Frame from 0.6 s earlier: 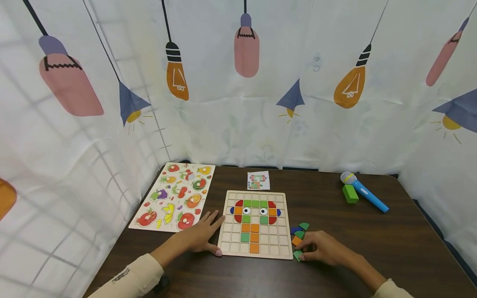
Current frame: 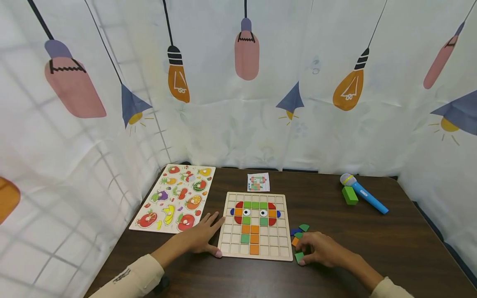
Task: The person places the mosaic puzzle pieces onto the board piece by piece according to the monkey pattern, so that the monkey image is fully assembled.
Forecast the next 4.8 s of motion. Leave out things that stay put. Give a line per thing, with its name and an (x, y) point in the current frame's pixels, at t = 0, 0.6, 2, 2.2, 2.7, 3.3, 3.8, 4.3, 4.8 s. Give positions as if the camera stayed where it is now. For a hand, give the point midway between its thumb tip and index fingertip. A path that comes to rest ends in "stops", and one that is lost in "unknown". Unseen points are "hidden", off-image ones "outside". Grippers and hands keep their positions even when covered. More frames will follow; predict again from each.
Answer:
dark green square tile: (300, 257) (299, 254) (261, 246) (256, 245) (247, 246) stops
right hand: (291, 262) (286, 259) (248, 253) (244, 252) (237, 252) (235, 253) (237, 252) (236, 252) (264, 231)

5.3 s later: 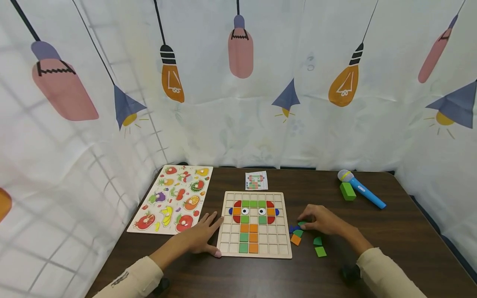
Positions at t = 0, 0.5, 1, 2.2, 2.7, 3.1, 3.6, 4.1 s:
green quarter-circle tile: (302, 224) (302, 224) (304, 224) (277, 231) (262, 236) stops
right hand: (293, 226) (296, 227) (297, 230) (267, 237) (251, 242) stops

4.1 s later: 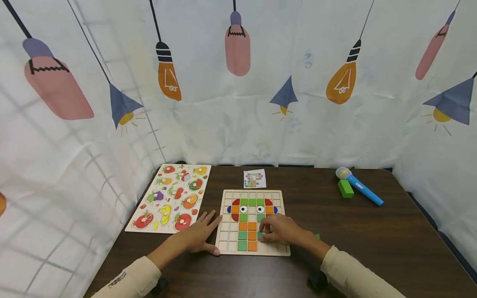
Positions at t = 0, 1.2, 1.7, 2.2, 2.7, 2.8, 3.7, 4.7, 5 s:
right hand: (253, 239) (283, 227) (304, 233) (311, 238) (310, 236) (309, 236) (307, 247) (309, 252) (309, 252)

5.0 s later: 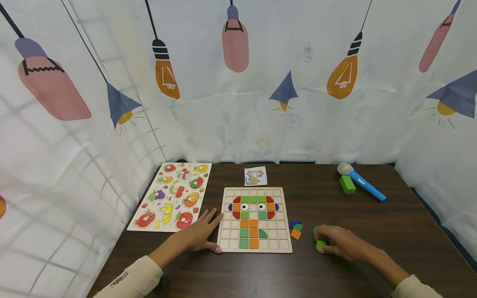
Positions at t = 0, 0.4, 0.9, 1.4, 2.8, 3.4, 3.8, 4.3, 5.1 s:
green quarter-circle tile: (316, 230) (316, 230) (316, 230) (316, 230) (316, 230) (317, 231) (317, 231) (318, 231) (271, 223)
light green square tile: (320, 244) (307, 237) (282, 234) (253, 231) (235, 234) stops
right hand: (311, 249) (295, 241) (270, 238) (243, 237) (240, 231) (303, 230) (310, 233) (311, 236) (260, 228)

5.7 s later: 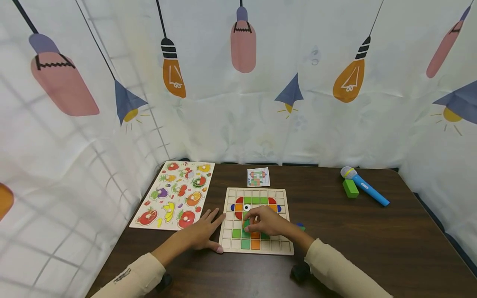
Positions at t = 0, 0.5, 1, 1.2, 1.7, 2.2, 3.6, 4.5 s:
green quarter-circle tile: (247, 225) (240, 225) stops
orange square tile: (298, 236) (298, 236) (298, 236) (298, 236) (298, 236) (298, 236) (300, 239) (268, 236)
right hand: (236, 229) (229, 227) (229, 227) (229, 228) (232, 226) (268, 223) (291, 243) (259, 241)

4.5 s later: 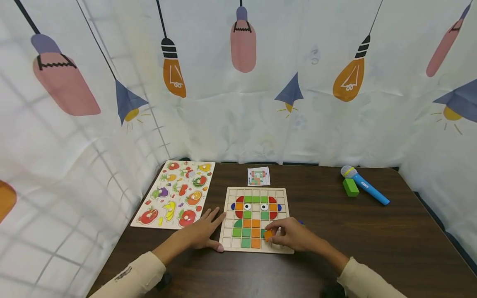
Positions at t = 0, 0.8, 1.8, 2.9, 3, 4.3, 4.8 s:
orange square tile: (268, 235) (236, 242) stops
green quarter-circle tile: (301, 228) (301, 228) hidden (301, 228) (301, 228) (302, 233) (288, 233)
right hand: (260, 239) (228, 247) (257, 230) (294, 230) (294, 231) (289, 237) (275, 240)

